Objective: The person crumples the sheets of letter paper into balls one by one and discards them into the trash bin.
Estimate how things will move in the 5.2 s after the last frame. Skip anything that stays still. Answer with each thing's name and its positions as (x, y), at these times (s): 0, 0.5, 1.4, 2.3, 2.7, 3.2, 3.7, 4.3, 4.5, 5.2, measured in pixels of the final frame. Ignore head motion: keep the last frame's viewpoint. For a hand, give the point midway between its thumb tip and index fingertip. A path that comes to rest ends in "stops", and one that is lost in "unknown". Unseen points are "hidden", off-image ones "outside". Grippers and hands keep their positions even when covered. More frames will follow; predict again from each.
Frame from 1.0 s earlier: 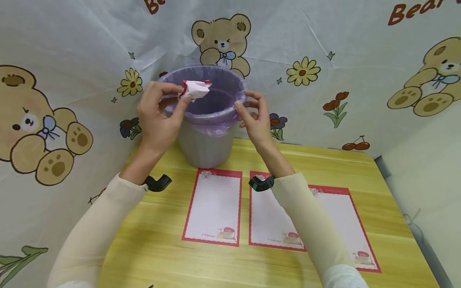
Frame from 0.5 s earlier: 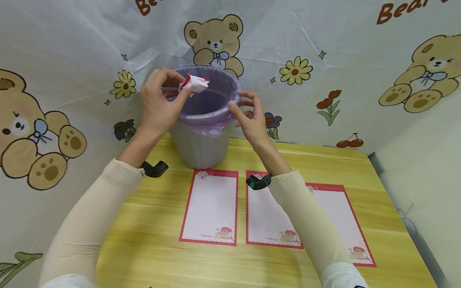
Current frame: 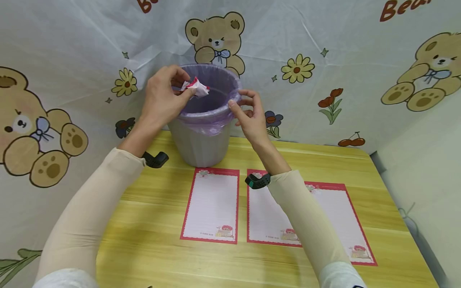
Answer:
red-bordered letter paper: (212, 205) (212, 205) (212, 205) (212, 205) (212, 205) (212, 205) (212, 205) (211, 204) (212, 205) (238, 192)
left hand: (193, 83) (190, 81) (191, 92) (196, 141) (204, 166) (209, 191) (205, 200) (204, 200) (205, 198) (221, 188)
right hand: (238, 97) (238, 97) (245, 100) (241, 142) (237, 161) (235, 174) (234, 178) (236, 183) (237, 182) (263, 171)

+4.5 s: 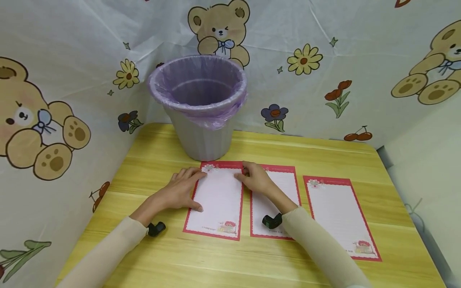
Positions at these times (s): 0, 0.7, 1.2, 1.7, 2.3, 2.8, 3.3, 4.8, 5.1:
red-bordered letter paper: (215, 200) (242, 187) (260, 171) (260, 168) (260, 173) (257, 175) (253, 183) stops
left hand: (208, 192) (225, 182) (239, 178) stops
right hand: (241, 177) (267, 166) (284, 157) (283, 171) (284, 176) (280, 177) (263, 182) (257, 184) (261, 182)

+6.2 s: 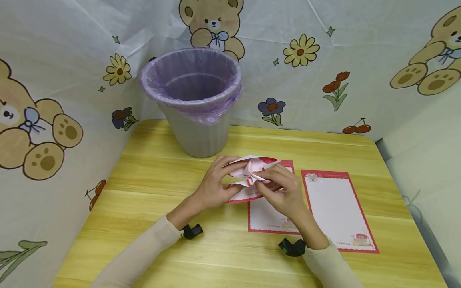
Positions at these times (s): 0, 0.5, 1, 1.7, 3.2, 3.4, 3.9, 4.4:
left hand: (249, 174) (250, 178) (243, 179) (249, 170) (246, 174) (249, 177) (252, 183) (256, 189)

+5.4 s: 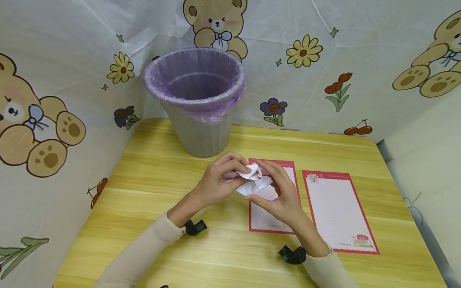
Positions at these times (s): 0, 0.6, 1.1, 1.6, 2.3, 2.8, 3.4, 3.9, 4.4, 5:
red-bordered letter paper: (252, 179) (253, 186) (255, 185) (257, 189) (257, 190) (259, 188) (263, 178) (264, 181) (262, 183) (261, 179)
left hand: (252, 179) (253, 185) (257, 192) (255, 191) (252, 186) (257, 183) (248, 176) (257, 180) (257, 181) (252, 184)
right hand: (256, 182) (257, 187) (261, 186) (261, 187) (260, 188) (266, 190) (275, 183) (271, 184) (272, 186) (266, 180)

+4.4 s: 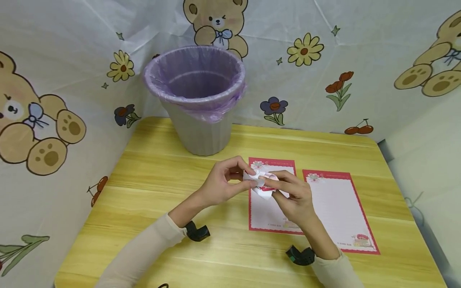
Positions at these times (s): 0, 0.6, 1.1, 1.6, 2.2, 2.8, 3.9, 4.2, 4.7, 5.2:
red-bordered letter paper: (262, 182) (261, 179) (256, 179) (258, 181) (255, 184) (248, 180) (253, 174) (252, 175) (247, 177) (251, 174)
left hand: (257, 180) (252, 183) (251, 187) (253, 186) (250, 192) (247, 186) (252, 179) (256, 175) (252, 178) (253, 174)
right hand: (272, 185) (266, 179) (262, 183) (268, 181) (264, 184) (254, 179) (255, 173) (253, 177) (249, 180) (254, 174)

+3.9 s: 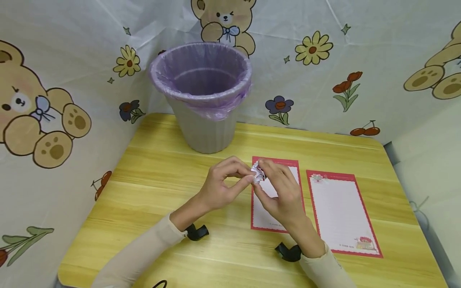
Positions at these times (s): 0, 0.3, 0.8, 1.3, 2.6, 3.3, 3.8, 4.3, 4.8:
red-bordered letter paper: (258, 174) (257, 174) (251, 176) (256, 173) (251, 169) (247, 167) (244, 163) (235, 159) (226, 157)
left hand: (257, 179) (260, 175) (256, 177) (258, 173) (256, 171) (252, 169) (248, 166) (239, 161) (231, 160)
right hand: (260, 173) (258, 177) (253, 179) (259, 174) (258, 173) (253, 167) (252, 166) (251, 160) (254, 147)

